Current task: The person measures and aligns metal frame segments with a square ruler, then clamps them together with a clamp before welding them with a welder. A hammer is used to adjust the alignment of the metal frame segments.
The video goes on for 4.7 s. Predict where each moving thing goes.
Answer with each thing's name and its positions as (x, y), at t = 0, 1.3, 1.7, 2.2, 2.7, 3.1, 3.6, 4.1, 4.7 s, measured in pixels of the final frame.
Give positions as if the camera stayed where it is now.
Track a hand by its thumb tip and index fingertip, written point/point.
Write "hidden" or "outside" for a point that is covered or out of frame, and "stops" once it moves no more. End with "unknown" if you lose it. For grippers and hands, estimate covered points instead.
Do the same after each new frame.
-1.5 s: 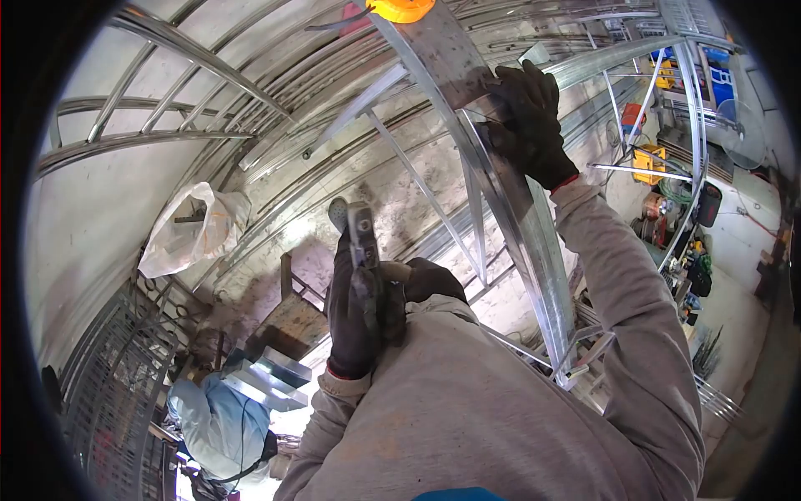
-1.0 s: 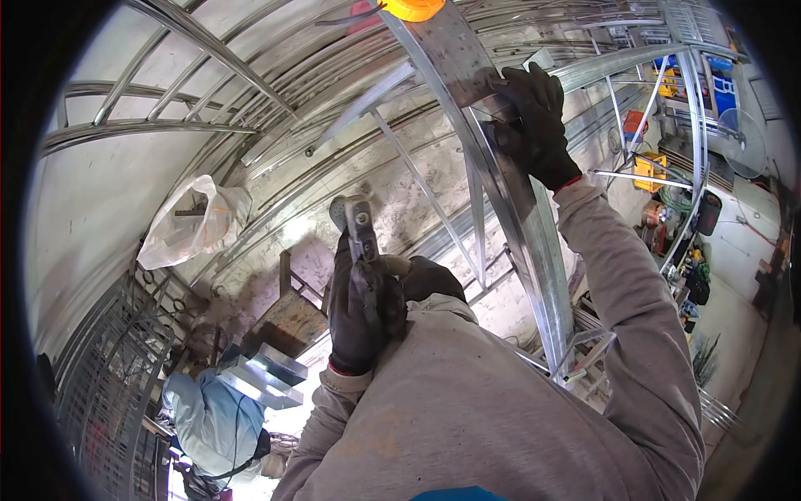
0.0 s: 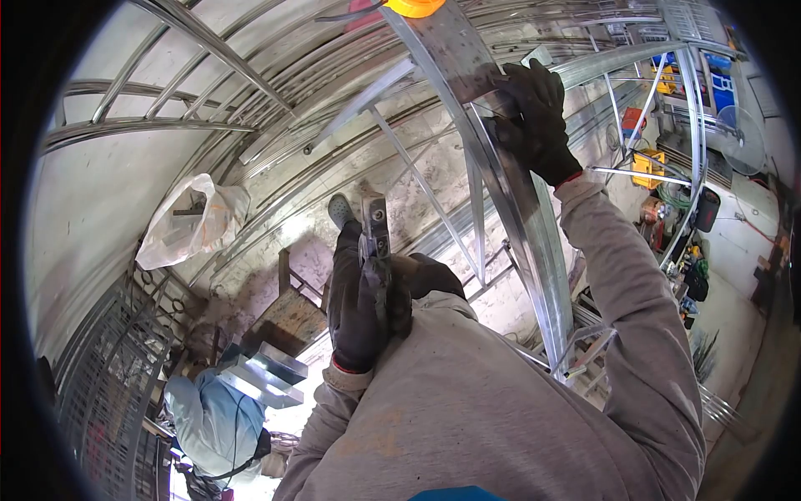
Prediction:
welding electrode holder with cable: (376, 248) (374, 237) (368, 236) (372, 237) (369, 236) (363, 234) (346, 230) (310, 202) (305, 221)
left hand: (396, 285)/(390, 260) (369, 267)/(394, 265) (364, 265)/(394, 263) (372, 269)/(395, 268) (377, 268)/(391, 262) (356, 259)/(384, 259) (351, 255)/(360, 243) (311, 213)/(337, 215) (299, 243)/(317, 242)

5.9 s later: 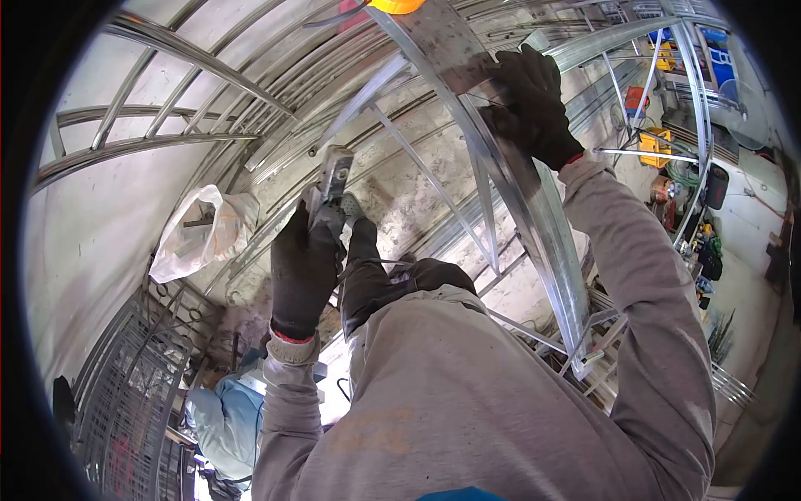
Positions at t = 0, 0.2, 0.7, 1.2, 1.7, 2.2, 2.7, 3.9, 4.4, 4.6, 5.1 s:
welding electrode holder with cable: (329, 198) (332, 198) (329, 197) (328, 195) (322, 191) (321, 184) (329, 197) (317, 239) (323, 189) (326, 188) (328, 213)
left hand: (328, 217)/(333, 214) (324, 223)/(332, 214) (326, 220)/(330, 208) (316, 207)/(335, 218) (313, 200)/(337, 220) (304, 191)/(339, 218) (319, 204)/(340, 217) (309, 251)/(340, 251) (316, 203)/(338, 223) (316, 203)/(340, 222) (324, 222)/(355, 237)
right hand: (486, 109)/(493, 69) (486, 110)/(492, 70) (485, 110)/(495, 67) (487, 109)/(497, 67) (489, 110)/(493, 68) (485, 109)/(493, 68) (485, 110)/(492, 68) (487, 109)/(493, 66) (486, 107)/(494, 64) (485, 108)/(492, 64) (496, 124)/(502, 82)

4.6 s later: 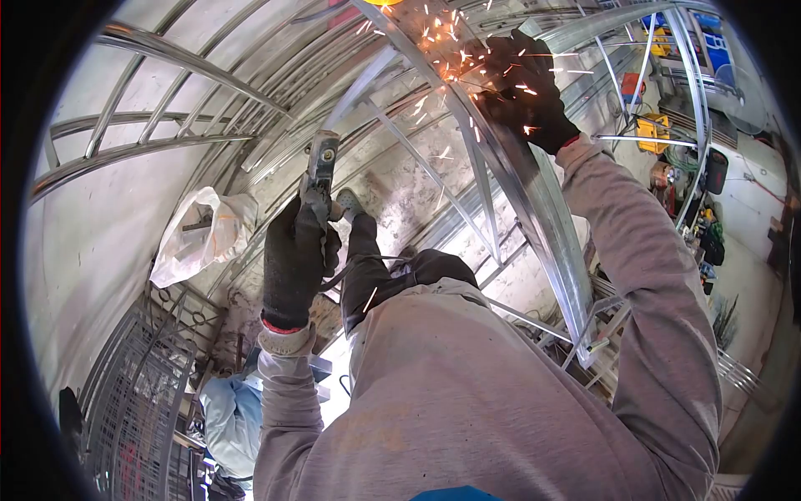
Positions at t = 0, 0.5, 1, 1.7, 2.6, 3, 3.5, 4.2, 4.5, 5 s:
welding electrode holder with cable: (319, 182) (322, 207) (361, 229) (359, 222) stops
left hand: (310, 197)/(335, 215) (318, 216)/(351, 230) (368, 245)/(376, 233) (363, 237)/(375, 232) (361, 236)/(377, 232) (368, 237)/(377, 232) (364, 239)/(376, 233) (361, 233)/(375, 231) (357, 227)/(380, 232) (354, 233)/(379, 234)
right hand: (478, 94)/(483, 51) (489, 110)/(494, 68) (476, 94)/(480, 53) stops

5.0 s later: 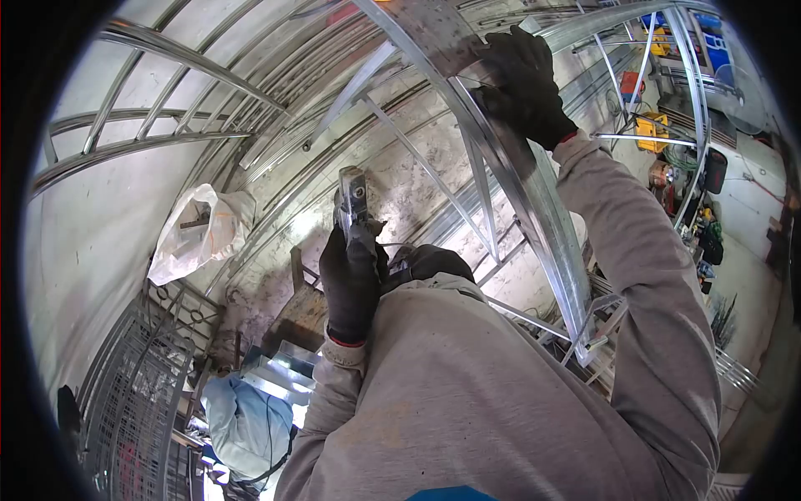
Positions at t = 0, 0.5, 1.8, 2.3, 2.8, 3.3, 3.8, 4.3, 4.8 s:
welding electrode holder with cable: (355, 215) (360, 214) (344, 224) (320, 230) (315, 230) (321, 233) (413, 236) (644, 287) (576, 217)
left hand: (351, 228)/(377, 230) (358, 226)/(379, 228) (340, 236)/(363, 229) (319, 241)/(341, 240) (310, 243)/(328, 236) (322, 243)/(333, 227) (438, 272)/(443, 223) (647, 296)/(635, 293) (582, 229)/(584, 217)
right hand: (476, 90)/(480, 52) (477, 89)/(480, 50) (477, 91)/(481, 49) (474, 125)/(492, 82) (475, 129)/(483, 84) (479, 127)/(496, 80) (492, 274)/(497, 257) (587, 365)/(599, 357) (565, 365)/(577, 362)

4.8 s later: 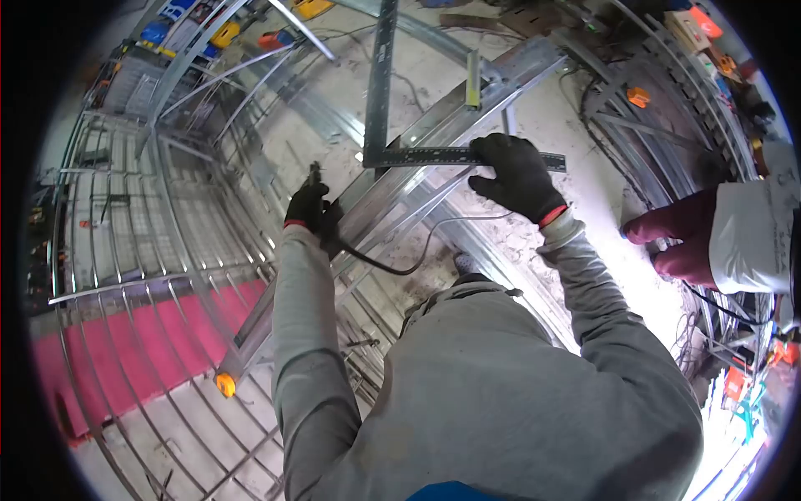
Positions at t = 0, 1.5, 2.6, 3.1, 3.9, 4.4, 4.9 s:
welding electrode holder with cable: (318, 188) (307, 213) stops
black L-shaped square ruler: (378, 153) (354, 127) hidden hidden (267, 327) (262, 330) (255, 332)
left hand: (323, 181)/(321, 169) (265, 224)/(271, 233) unknown
right hand: (478, 179)/(479, 146) (452, 144)/(451, 130) unknown

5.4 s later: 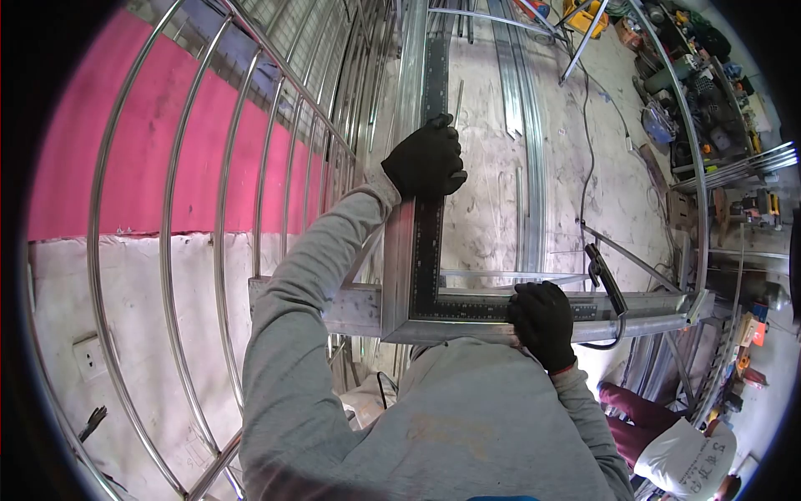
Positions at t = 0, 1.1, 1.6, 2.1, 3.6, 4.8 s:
black L-shaped square ruler: (425, 303) (425, 303) (425, 303) (448, 291) (664, 289) (684, 332)
left hand: (462, 178)/(443, 174) (460, 177)/(443, 171) (459, 177)/(442, 170) (516, 127)/(508, 111) (512, 358)/(511, 354) (647, 371)/(647, 354)
right hand: (516, 311)/(521, 301) (512, 306)/(514, 294) (513, 306)/(514, 295) (541, 317)/(554, 314) (676, 327)/(671, 324) (538, 412)/(539, 405)

